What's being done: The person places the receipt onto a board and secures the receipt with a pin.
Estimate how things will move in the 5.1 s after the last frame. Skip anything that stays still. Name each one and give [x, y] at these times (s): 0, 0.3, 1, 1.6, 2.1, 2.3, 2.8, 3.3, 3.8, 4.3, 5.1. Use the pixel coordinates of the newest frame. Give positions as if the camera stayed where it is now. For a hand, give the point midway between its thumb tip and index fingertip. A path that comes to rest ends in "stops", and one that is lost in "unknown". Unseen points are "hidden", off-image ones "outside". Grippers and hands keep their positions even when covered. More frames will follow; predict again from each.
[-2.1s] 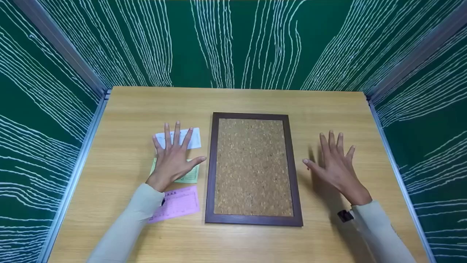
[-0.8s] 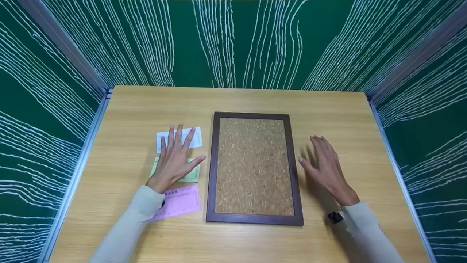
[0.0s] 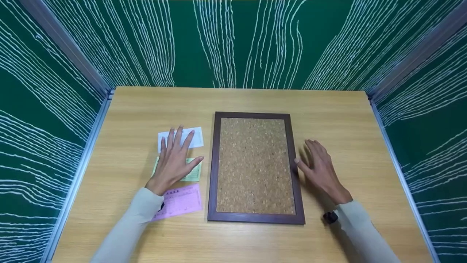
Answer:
right hand: [310, 148] [308, 150] [302, 151] stops

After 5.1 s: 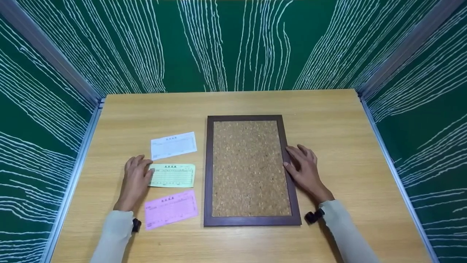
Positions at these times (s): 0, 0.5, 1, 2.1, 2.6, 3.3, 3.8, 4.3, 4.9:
green paper receipt: [171, 175] [170, 175] [170, 175] [171, 170] [173, 169] [172, 167] [171, 167] [174, 163] [178, 159]
left hand: [161, 164] [161, 166] [157, 167] [157, 160] [159, 160] [157, 157] [157, 156] [159, 152] [163, 149]

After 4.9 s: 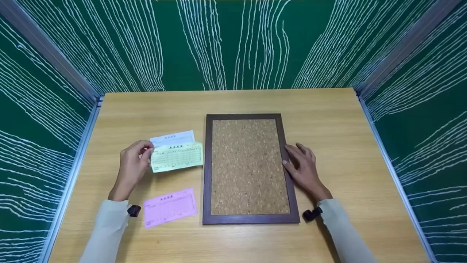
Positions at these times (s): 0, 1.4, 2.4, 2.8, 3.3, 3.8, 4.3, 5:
green paper receipt: [177, 157] [190, 153] [202, 151] [205, 150] [211, 150] [217, 149] [224, 147] [231, 147]
left hand: [162, 147] [176, 143] [187, 142] [190, 140] [196, 139] [202, 138] [208, 136] [215, 135]
right hand: [293, 152] [293, 151] [293, 151] [291, 150] [277, 151] [269, 152] [263, 151] [265, 153]

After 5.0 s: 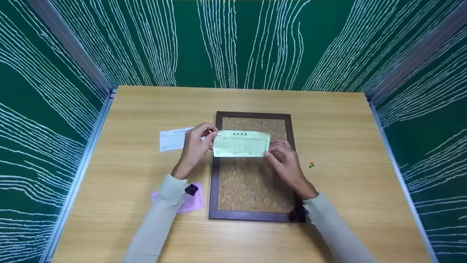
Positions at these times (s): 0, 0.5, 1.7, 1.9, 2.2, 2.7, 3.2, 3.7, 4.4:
green paper receipt: [242, 144] [248, 143] [253, 142] [254, 141] stops
left hand: [227, 131] [233, 131] [240, 130] [242, 130] [243, 131] [245, 131] [244, 129] stops
right hand: [275, 152] [281, 151] [287, 149] stops

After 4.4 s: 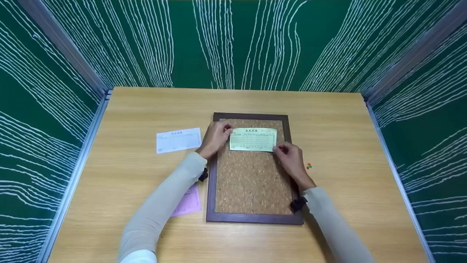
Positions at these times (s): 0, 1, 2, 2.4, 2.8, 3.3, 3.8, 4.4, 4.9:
right hand: [283, 147] [282, 145] [282, 144] [282, 144] [282, 144] [282, 145] [282, 144] [288, 144] [295, 144]

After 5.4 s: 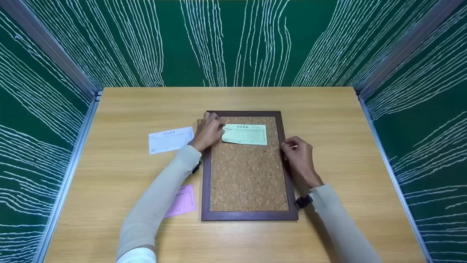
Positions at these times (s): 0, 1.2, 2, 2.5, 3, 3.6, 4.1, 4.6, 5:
right hand: [292, 142] [298, 146] [304, 146] [306, 145] [306, 145] [310, 144] [311, 149] [312, 154] [312, 156]

